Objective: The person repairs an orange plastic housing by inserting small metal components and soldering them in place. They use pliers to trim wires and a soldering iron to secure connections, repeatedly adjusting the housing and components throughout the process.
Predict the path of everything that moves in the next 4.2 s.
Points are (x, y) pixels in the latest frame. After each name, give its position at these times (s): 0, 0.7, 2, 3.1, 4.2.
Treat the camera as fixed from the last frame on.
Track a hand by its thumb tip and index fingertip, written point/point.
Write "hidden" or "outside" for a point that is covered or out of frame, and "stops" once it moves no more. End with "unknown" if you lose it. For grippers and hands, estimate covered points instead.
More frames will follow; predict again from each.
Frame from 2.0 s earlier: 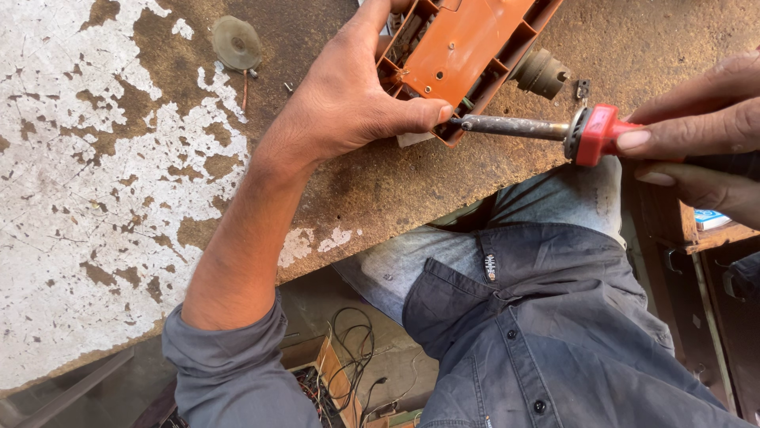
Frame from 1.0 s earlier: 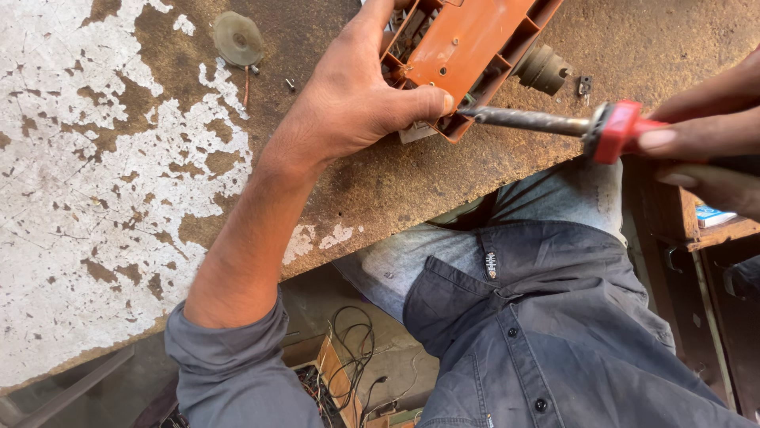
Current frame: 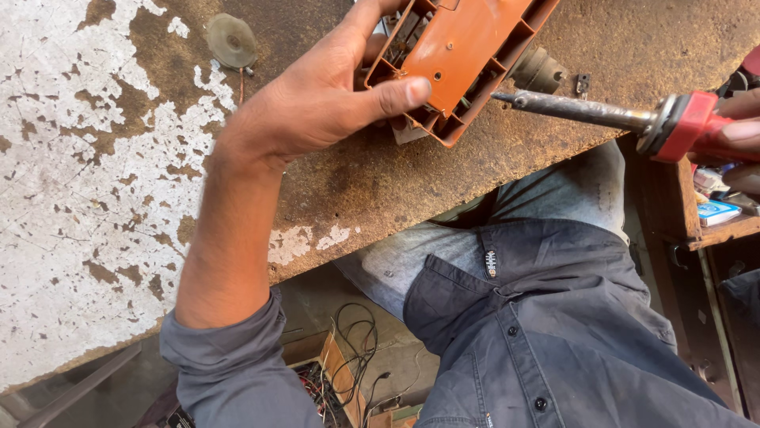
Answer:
red-handled soldering iron: (677, 127) (612, 148) (631, 135) (621, 125) (631, 125)
left hand: (418, 95)/outside (383, 8)/(397, 17) (381, 20)/(384, 44) (381, 16)/(383, 43) (374, 23)/(382, 50)
right hand: (702, 136)/(681, 142) (666, 186)/(649, 159) (672, 179)/(664, 140) (678, 166)/(660, 129) (684, 156)/(666, 132)

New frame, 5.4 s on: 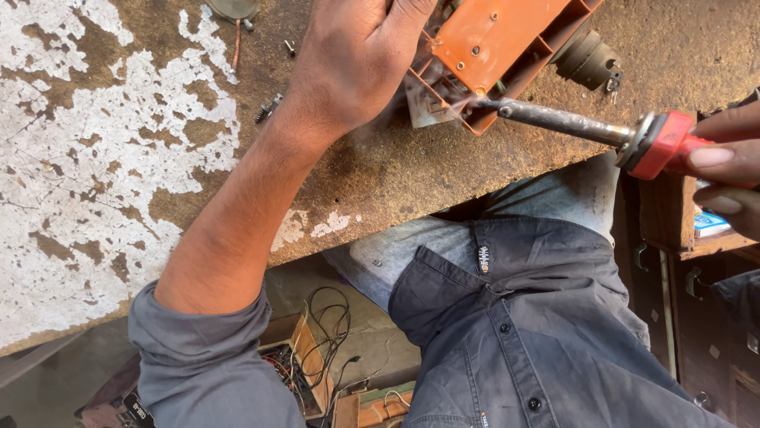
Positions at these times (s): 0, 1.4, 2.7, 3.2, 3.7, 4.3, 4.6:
red-handled soldering iron: (657, 145) (652, 140) (651, 157) (642, 157) (648, 154) (651, 147) (654, 148)
orange plastic housing: (506, 25) (497, 27) (492, 33) stops
left hand: outside/(404, 26) outside/(401, 35) (396, 6)/(399, 41) (399, 9)/(394, 45) (389, 11)/(389, 43) stops
right hand: (703, 156)/(697, 144) (693, 172)/(690, 136) (679, 173)/(674, 141) (669, 180)/(669, 144) (667, 179)/(676, 151) (680, 171)/(691, 146) (674, 168)/(685, 149)

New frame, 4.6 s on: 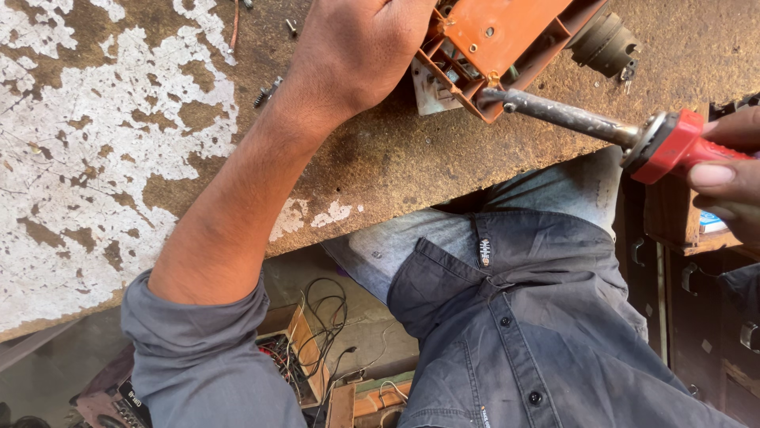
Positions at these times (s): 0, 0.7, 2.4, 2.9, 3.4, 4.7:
orange plastic housing: (512, 17) (511, 18) outside outside outside outside
left hand: outside/(406, 21) outside/(411, 19) outside outside outside outside
right hand: (685, 167)/(697, 149) (687, 180)/(680, 153) unknown

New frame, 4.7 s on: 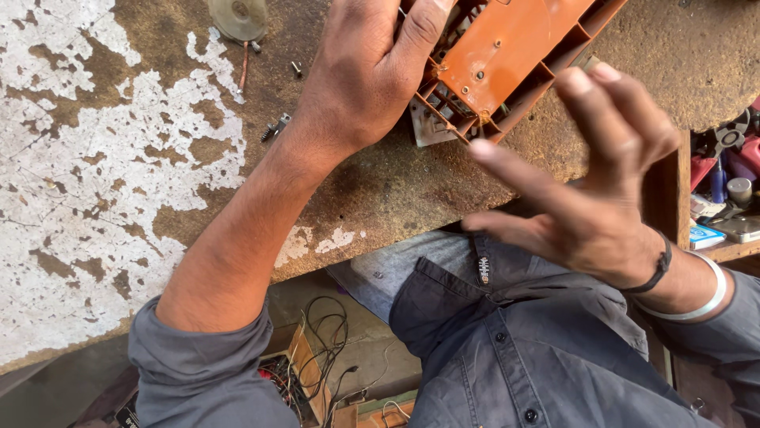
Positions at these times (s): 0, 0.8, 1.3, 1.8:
orange plastic housing: (519, 36) (518, 36) (518, 38) (502, 45)
right hand: (469, 228)/(476, 151) (667, 118)/(675, 85) (592, 143)/(670, 49) unknown

